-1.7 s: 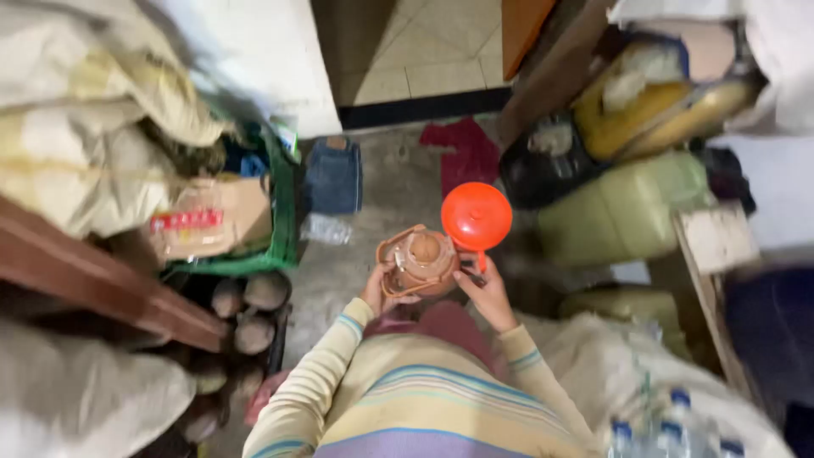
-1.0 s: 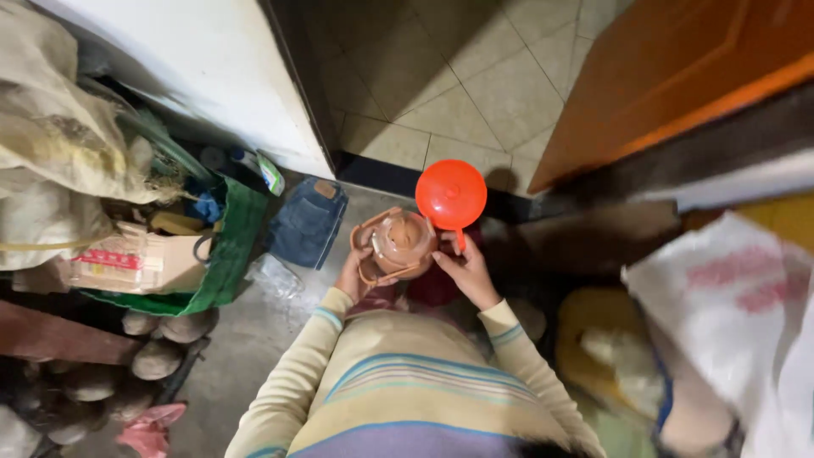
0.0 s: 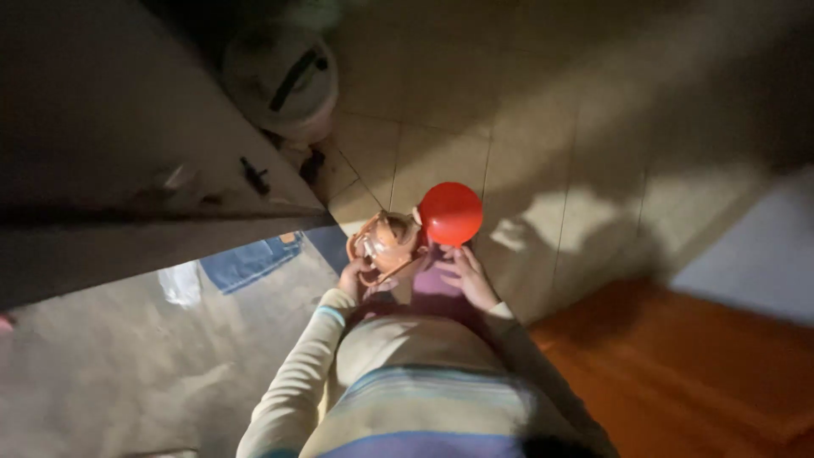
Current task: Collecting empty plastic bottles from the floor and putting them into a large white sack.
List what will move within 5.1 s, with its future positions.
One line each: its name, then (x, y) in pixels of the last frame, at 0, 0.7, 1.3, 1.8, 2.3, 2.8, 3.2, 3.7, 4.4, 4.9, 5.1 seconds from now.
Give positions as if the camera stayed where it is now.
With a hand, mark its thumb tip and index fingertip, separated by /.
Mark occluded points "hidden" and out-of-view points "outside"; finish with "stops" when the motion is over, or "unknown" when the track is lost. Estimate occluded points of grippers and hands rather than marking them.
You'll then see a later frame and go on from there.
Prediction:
brown plastic lidded jug: (385, 244) (398, 149) (397, 153) (410, 158) (403, 145) (403, 145) (403, 145) (403, 145) hidden hidden hidden
red plastic funnel: (449, 214) (433, 118) (430, 119) (430, 124) (426, 123) (426, 123) (426, 123) (426, 123) hidden hidden hidden
left hand: (368, 264)/(381, 235) (411, 158)/(405, 156) (390, 161)/(384, 162) (401, 171)/(387, 161) (400, 156)/(390, 141) (408, 147)/(395, 127) (444, 109)/(430, 79) (460, 175)/(430, 144) (370, 344)/(322, 355) (207, 452)/(151, 457) outside
right hand: (461, 251)/(448, 251) (452, 135)/(443, 136) (434, 143)/(429, 138) (439, 148)/(440, 140) (424, 143)/(422, 125) (427, 152)/(427, 136) (433, 161)/(434, 137) (457, 181)/(436, 153) (371, 341)/(325, 356) (189, 435)/outside outside

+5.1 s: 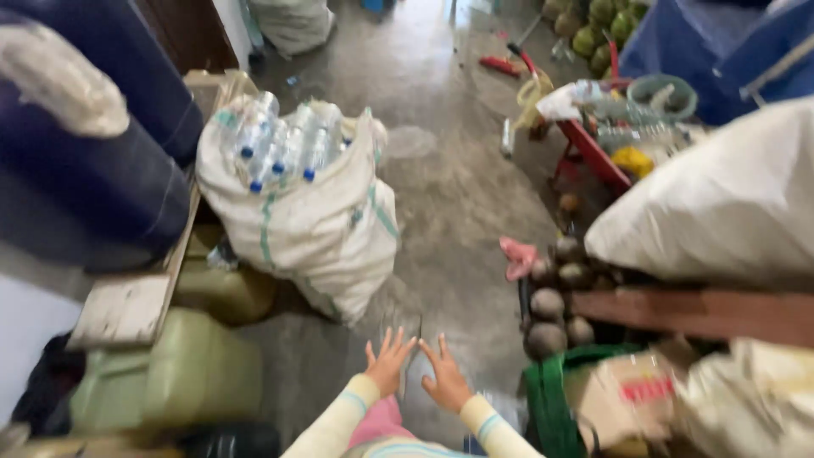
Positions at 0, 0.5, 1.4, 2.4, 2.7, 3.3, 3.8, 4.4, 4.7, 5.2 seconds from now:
left hand: (395, 373)/(414, 339) (445, 212)/(456, 188) (458, 74)/(461, 60) outside outside outside outside outside outside outside
right hand: (424, 378)/(421, 338) (469, 207)/(470, 178) (470, 51)/(463, 32) outside outside outside outside outside outside outside

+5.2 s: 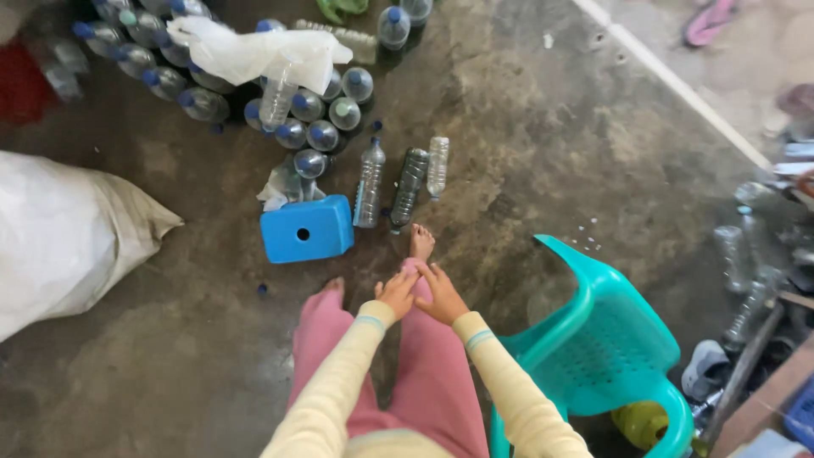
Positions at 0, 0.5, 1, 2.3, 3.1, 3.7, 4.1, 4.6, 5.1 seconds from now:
large clear bottle with blue cap: (369, 183) (369, 183) (383, 175) (243, 179) (249, 353) outside outside outside outside
small clear ribbed bottle: (438, 167) (438, 167) (450, 159) (246, 115) (273, 305) (71, 410) outside outside outside
small clear plastic bottle: (276, 98) hidden hidden (264, 76) (257, 242) (13, 338) outside outside outside
left hand: (412, 295)/(418, 268) (391, 201)/(380, 182) (396, 201)/(366, 189) (268, 184)/(261, 189) (285, 343)/(256, 347) outside outside outside outside
right hand: (415, 300)/(419, 262) (439, 202)/(451, 182) (439, 177)/(453, 168) (241, 124)/(248, 100) (305, 322)/(283, 278) (132, 427)/(91, 369) outside outside outside

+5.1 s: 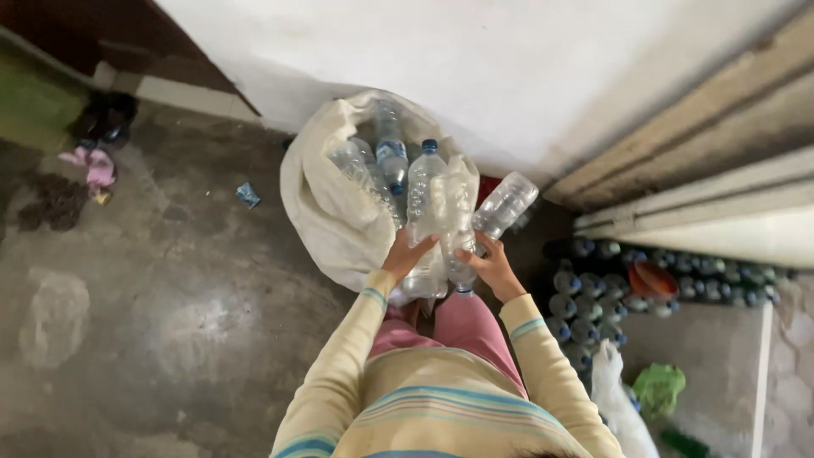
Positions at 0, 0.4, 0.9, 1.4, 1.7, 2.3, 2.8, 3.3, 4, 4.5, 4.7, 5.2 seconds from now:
large clear bottle with blue cap: (426, 214) (415, 190) (387, 213) (358, 224) stops
small clear ribbed bottle: (460, 232) (453, 201) (416, 200) (386, 189) (376, 196) stops
small clear plastic bottle: (504, 206) (477, 174) (433, 167) (408, 163) (401, 174) (397, 176) (401, 166) (423, 142) stops
small Le Minerale bottle: (508, 214) (508, 214) (508, 214) (508, 214) (508, 214) (508, 214) (508, 214) (508, 214) (508, 214) (508, 214) (508, 214) (488, 243)
small Le Minerale bottle: (524, 217) (524, 217) (524, 217) (524, 217) (524, 217) (524, 217) (524, 217) (524, 217) (524, 217) (524, 217) (524, 217) (504, 233)
left hand: (436, 238)/(416, 224) (432, 198)/(425, 204) (403, 206)/(381, 219) (391, 259)/(368, 244) (389, 271)/(369, 254) (389, 304)/(378, 300) (415, 259)/(409, 243) (449, 266)/(450, 242) (490, 266)/(493, 247) (493, 237)/(495, 220) (500, 231)/(494, 212) (491, 258)/(481, 258)
right hand: (458, 254)/(468, 233) (466, 211)/(460, 200) (431, 197)/(426, 196) (401, 192)/(400, 191) (388, 200)/(394, 190) (383, 193)/(391, 192) (388, 200)/(386, 189) (449, 234)/(455, 221) (498, 265)/(505, 266) (513, 230)/(533, 240) (512, 228)/(534, 240) (505, 257)/(497, 258)

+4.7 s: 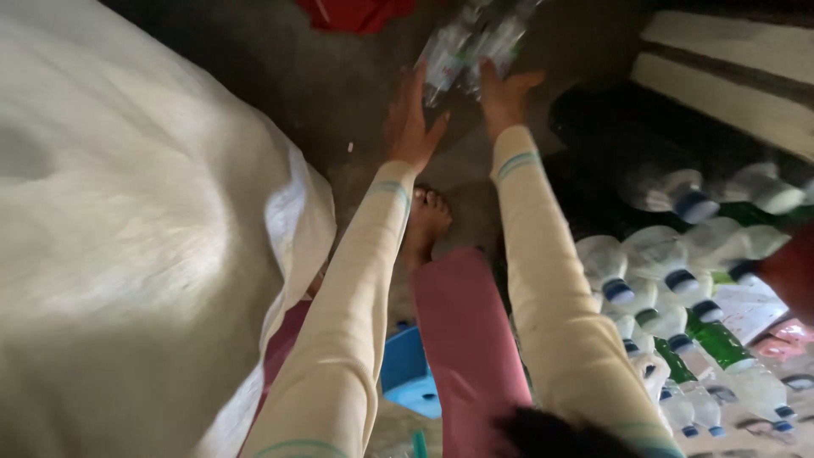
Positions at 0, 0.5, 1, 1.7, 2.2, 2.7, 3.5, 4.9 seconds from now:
small Le Minerale bottle: (448, 53) (418, 157) outside hidden hidden hidden hidden hidden
small Le Minerale bottle: (501, 46) (451, 158) hidden hidden hidden hidden hidden hidden
red cloth: (356, 13) (356, 13) (356, 13) (356, 13) (356, 13) (356, 13) outside outside
left hand: (449, 114)/(423, 62) (431, 197)/(410, 186) outside unknown
right hand: (486, 59)/(543, 75) (463, 197)/(446, 196) unknown

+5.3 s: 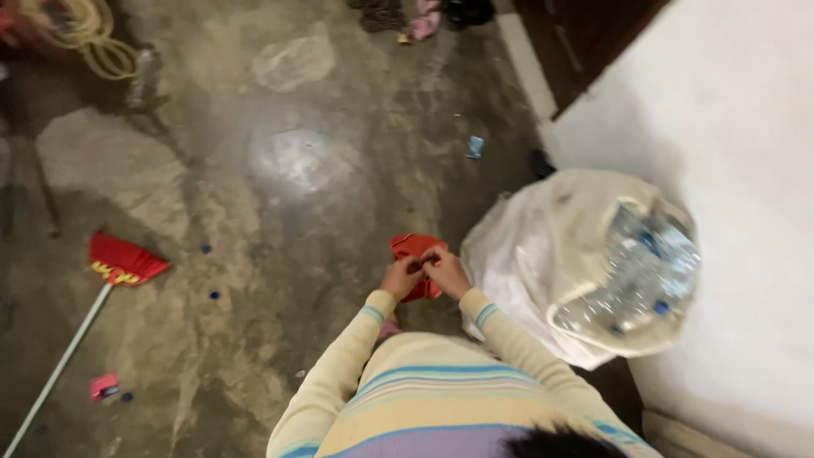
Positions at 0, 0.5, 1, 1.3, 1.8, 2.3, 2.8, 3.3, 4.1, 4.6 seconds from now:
red cloth: (418, 261) (338, 153) (282, 39) outside outside outside outside outside outside outside
left hand: (425, 269)/(420, 258) (337, 130)/(334, 130) outside outside outside outside outside outside outside outside
right hand: (424, 262)/(422, 256) (342, 128)/(340, 124) outside outside outside outside outside outside outside outside

